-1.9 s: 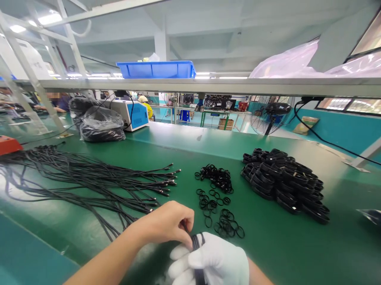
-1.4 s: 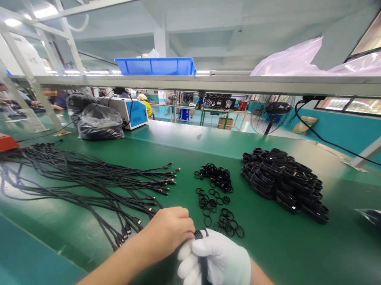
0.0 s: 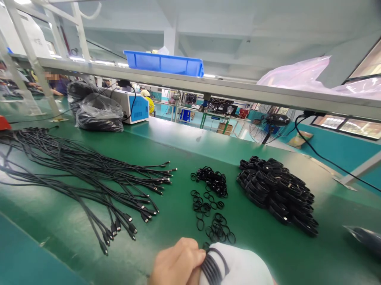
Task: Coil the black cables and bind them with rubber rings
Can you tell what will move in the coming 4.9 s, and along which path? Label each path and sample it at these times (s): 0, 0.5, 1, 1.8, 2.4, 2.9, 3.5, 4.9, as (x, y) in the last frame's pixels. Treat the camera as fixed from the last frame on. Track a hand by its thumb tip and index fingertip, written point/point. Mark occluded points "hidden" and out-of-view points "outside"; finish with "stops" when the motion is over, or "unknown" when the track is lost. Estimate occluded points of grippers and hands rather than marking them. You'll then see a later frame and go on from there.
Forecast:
black cable: (213, 268) (215, 269) (197, 265) (196, 246) (195, 246) (192, 243) (221, 217) (196, 224)
left hand: (192, 258)/(207, 263) (203, 257)/(216, 257) (187, 250)/(203, 256) (189, 234)/(192, 230) (183, 234)/(194, 233) (180, 232)/(192, 236) (194, 223)/(198, 226) unknown

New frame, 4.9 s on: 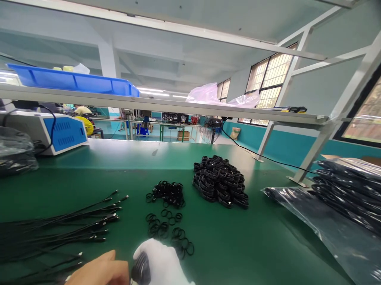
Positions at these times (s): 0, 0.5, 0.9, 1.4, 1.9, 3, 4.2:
black cable: (141, 269) (141, 279) (146, 255) (148, 275) (146, 276) (130, 272) outside
black rubber ring: hidden (140, 284) outside outside (139, 276) hidden hidden
right hand: (136, 282)/(136, 261) outside/(143, 241) outside/(133, 261) outside/(133, 279) outside/(132, 271) outside/(122, 265) outside

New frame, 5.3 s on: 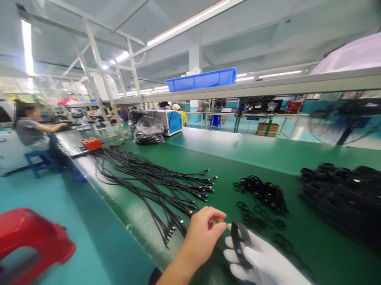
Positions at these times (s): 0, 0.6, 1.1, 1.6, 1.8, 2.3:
black cable: (240, 244) (242, 244) (243, 244) (249, 232) (247, 231) (257, 238)

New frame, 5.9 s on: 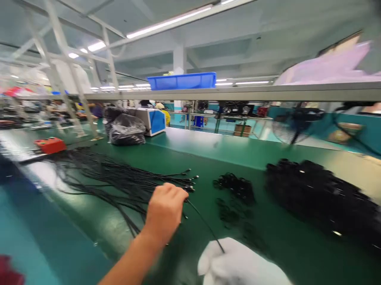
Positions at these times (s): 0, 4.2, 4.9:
black cable: (202, 219) (247, 234) (236, 263)
left hand: (183, 201)/(192, 202) (208, 245)/(212, 252) (215, 235)/(216, 246)
right hand: (217, 260)/(203, 265) (262, 223)/(245, 217) (244, 261)/(224, 256)

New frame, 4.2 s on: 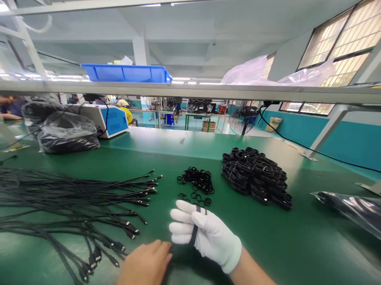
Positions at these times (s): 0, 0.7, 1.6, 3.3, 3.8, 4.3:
black cable: (195, 228) (182, 263) (172, 273) (194, 272) (197, 269) (178, 272)
left hand: (163, 251)/(168, 256) (168, 238)/(169, 250) (167, 262)/(164, 253) (177, 269)/(185, 265) (185, 255)/(199, 249) (170, 259)/(187, 255)
right hand: (199, 217)/(189, 213) (181, 262)/(167, 262) (162, 278)/(155, 281) unknown

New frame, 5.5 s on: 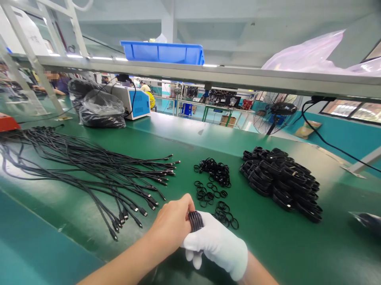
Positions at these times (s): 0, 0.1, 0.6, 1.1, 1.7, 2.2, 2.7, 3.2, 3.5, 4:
black cable: (196, 225) (196, 224) (192, 229) (194, 226) (197, 224) (233, 195) (216, 198) (205, 203) (207, 210) (198, 216)
black rubber ring: hidden hidden hidden hidden hidden hidden (203, 205) (192, 215) (195, 212) (195, 230)
left hand: (187, 221)/(192, 216) (185, 220)/(194, 217) (180, 220)/(194, 222) (184, 216)/(196, 217) (187, 212)/(196, 205) (200, 205)/(203, 205) (204, 201)/(199, 210) (186, 214)/(187, 218) (188, 220)/(201, 203) (193, 231)/(193, 223)
right hand: (184, 246)/(180, 239) (184, 245)/(179, 239) (182, 256)/(183, 251) (184, 247)/(181, 240) (186, 233)/(184, 232) (228, 184)/(224, 183) (206, 203)/(208, 197) (202, 210)/(203, 202) (196, 223)/(197, 193) (190, 232)/(191, 196)

